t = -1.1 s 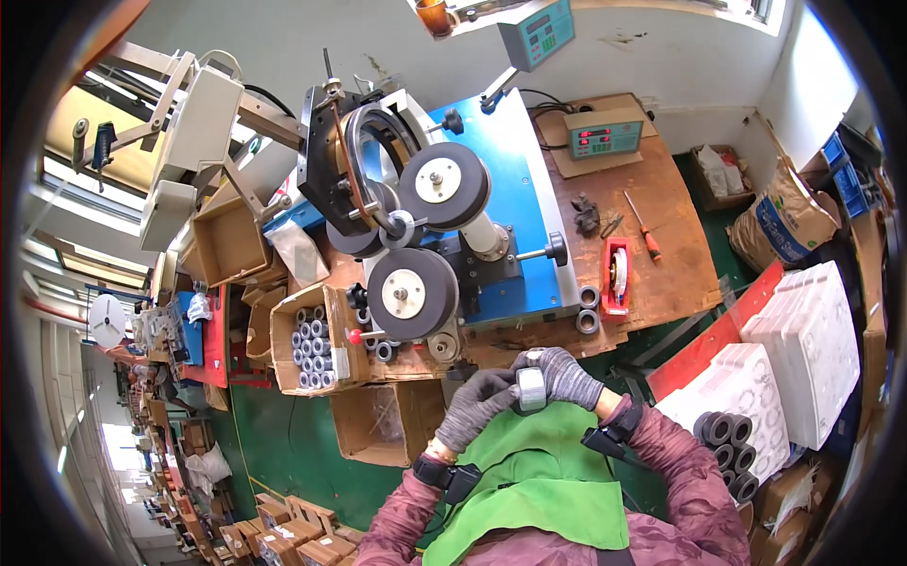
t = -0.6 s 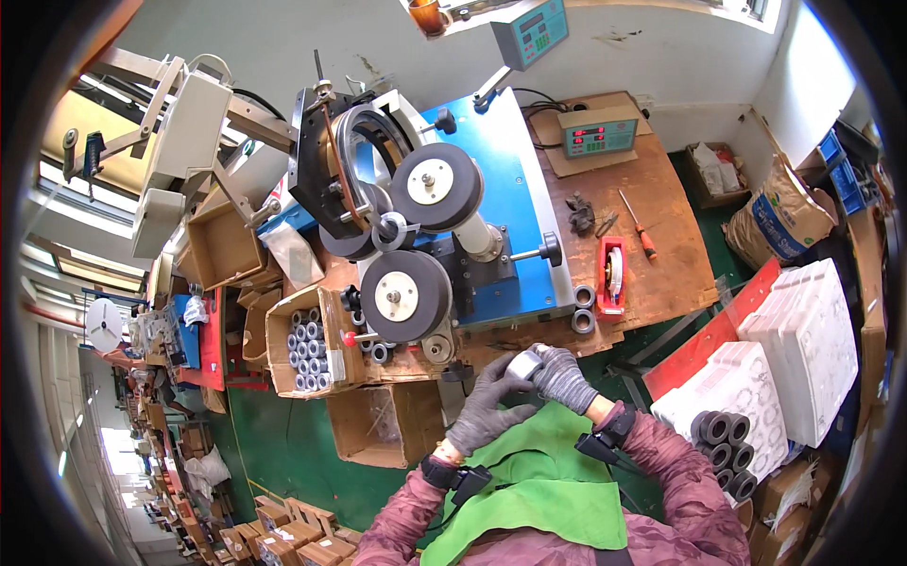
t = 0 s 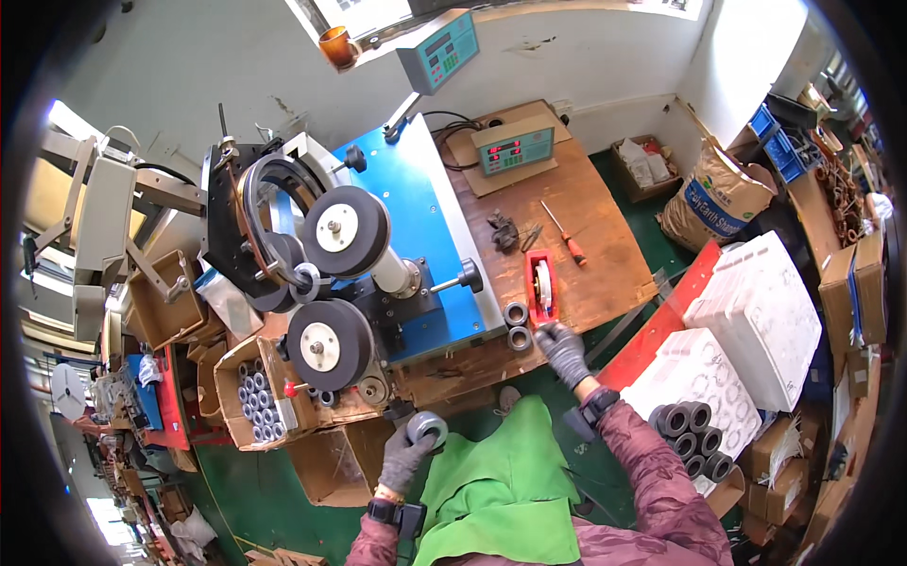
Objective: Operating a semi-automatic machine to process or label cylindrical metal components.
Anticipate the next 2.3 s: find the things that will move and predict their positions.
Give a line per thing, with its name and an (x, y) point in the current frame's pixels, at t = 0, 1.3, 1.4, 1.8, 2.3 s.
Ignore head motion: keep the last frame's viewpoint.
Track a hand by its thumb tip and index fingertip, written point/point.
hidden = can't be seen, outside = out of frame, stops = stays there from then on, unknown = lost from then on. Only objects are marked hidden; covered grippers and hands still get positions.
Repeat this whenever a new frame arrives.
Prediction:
silver-gray wrapped metal ring: (427, 429) (421, 448) (423, 448) (434, 438) (421, 448)
left hand: (432, 439)/(428, 424) (432, 455)/(425, 445) (432, 455)/(426, 445) (443, 451)/(430, 432) (427, 461)/(418, 440)
right hand: (530, 342)/(532, 336) (550, 331)/(554, 331) (547, 333)/(549, 334) (499, 399)/(505, 395) (437, 437)/(447, 420)

